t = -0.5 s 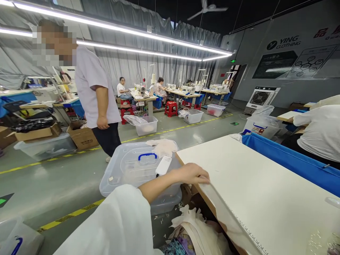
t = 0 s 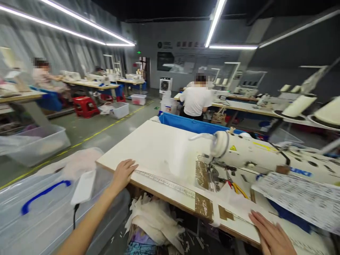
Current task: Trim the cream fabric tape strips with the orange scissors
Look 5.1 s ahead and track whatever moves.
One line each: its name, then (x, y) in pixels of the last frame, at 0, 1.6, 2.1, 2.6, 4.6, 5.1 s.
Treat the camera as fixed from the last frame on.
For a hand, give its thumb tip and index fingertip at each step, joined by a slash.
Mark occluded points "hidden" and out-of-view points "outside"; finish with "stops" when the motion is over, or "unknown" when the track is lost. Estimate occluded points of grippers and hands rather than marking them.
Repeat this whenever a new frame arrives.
long cream fabric strip: (191, 190) (181, 194) (178, 187) (192, 193) hidden hidden
bundle of cream fabric strips: (155, 220) (155, 220) (155, 220) (155, 220) (136, 216) (144, 222)
right hand: (259, 226)/(247, 214) (241, 232)/(234, 217) (236, 225)/(235, 210) (236, 230)/(239, 217) (134, 248)/(137, 216) (141, 243)/(140, 221)

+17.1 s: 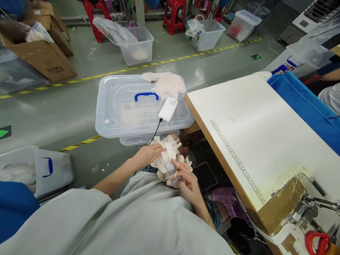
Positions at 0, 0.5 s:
left hand: (159, 152)/(164, 150) (170, 164)/(171, 166)
right hand: (180, 181)/(173, 181) (176, 182)/(164, 174)

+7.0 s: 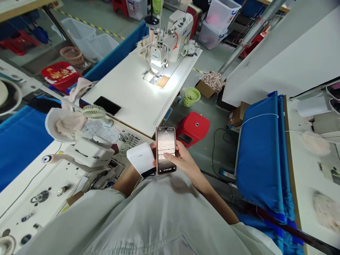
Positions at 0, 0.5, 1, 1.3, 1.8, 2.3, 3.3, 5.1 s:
white power bank with cable: (142, 159) (169, 135) (190, 117) (189, 120) (166, 122) (151, 123) (191, 77) (241, 34)
smartphone in pinkish case: (166, 150) (186, 123) (201, 103) (197, 106) (170, 110) (159, 111) (203, 73) (249, 31)

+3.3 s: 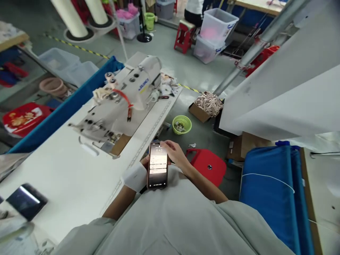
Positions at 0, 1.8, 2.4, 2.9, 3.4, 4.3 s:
white power bank with cable: (135, 176) (227, 79) (232, 72) (223, 62) (223, 87) (223, 131)
smartphone in pinkish case: (158, 165) (239, 72) (240, 64) (231, 54) (221, 61) (210, 125)
left hand: (152, 155)/(162, 156) (232, 68)/(234, 71) (232, 63)/(235, 65) (224, 51)/(227, 54) unknown
right hand: (161, 142)/(160, 147) (250, 67)/(239, 69) (251, 58)/(240, 62) (241, 48)/(231, 51) (227, 52)/(220, 59) (173, 104)/(169, 101)

